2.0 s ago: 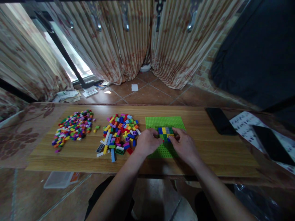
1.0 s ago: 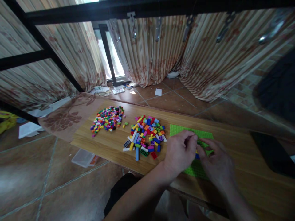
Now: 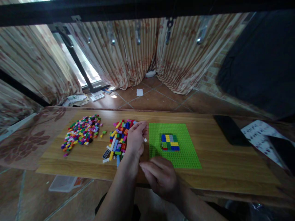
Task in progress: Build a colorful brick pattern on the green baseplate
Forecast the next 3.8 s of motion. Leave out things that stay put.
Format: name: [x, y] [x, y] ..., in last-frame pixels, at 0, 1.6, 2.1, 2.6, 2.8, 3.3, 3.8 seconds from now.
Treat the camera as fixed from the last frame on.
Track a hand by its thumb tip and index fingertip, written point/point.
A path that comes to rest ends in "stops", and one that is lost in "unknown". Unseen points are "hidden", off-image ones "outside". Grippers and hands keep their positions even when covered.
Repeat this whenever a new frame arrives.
green baseplate with brick pattern: [173, 144] hidden hidden hidden [180, 146] [179, 150] [173, 149]
right hand: [146, 167]/[140, 167] [206, 129]/[203, 128] [203, 129]/[201, 128] [209, 128]/[206, 128] [217, 127]/[215, 127] [204, 129]/[200, 129] [170, 156]/[168, 139]

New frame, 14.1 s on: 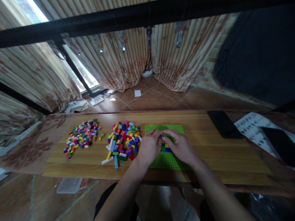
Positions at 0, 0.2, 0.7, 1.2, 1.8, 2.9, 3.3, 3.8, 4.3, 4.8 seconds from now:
left hand: [160, 138]/[165, 136] [159, 138]/[166, 135] [153, 139]/[158, 131] [153, 139]/[160, 134] [155, 138]/[160, 135] [157, 136]/[161, 137] stops

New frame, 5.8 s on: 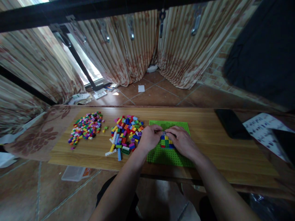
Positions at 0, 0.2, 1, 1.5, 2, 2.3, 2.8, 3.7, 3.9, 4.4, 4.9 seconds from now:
small purple brick: [140, 134] [140, 134] [140, 134] [140, 134] [140, 134] [140, 134] [140, 134] [140, 134] [140, 134] [138, 135] [167, 121]
left hand: [161, 133]/[165, 132] [161, 133]/[164, 130] [161, 133]/[164, 129] [162, 133]/[166, 130] [161, 132]/[166, 131] [153, 128]/[157, 122] [161, 137]/[166, 127] [141, 118]/[141, 114] [131, 116]/[130, 113] [123, 117]/[123, 114] [139, 124]/[140, 121]
right hand: [166, 133]/[163, 134] [166, 133]/[164, 134] [166, 134]/[164, 134] [166, 135]/[165, 135] [165, 135]/[163, 134] [174, 127]/[170, 126] [177, 125]/[173, 125] [164, 132]/[160, 130] [151, 137]/[147, 135] [138, 138]/[134, 135] [169, 121]/[165, 118]

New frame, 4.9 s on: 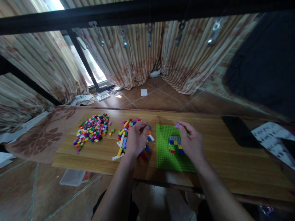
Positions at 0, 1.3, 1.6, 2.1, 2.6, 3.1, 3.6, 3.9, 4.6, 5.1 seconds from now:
small purple brick: [177, 126] [179, 136] [179, 137] stops
left hand: [149, 127]/[149, 124] [172, 139]/[177, 135] [172, 139]/[177, 135] [172, 139]/[177, 136] [172, 139]/[177, 136] [172, 140]/[177, 136] [175, 138]/[179, 138] [176, 138]/[179, 139] [159, 125]/[163, 128] [119, 116]/[123, 117]
right hand: [180, 126]/[175, 122] [182, 135]/[175, 134] [180, 138]/[176, 135] [180, 139]/[176, 136] [180, 139]/[176, 137] [181, 137]/[178, 131] [188, 130]/[186, 129] [187, 130]/[184, 129] [181, 133]/[178, 130] [152, 156]/[148, 154]

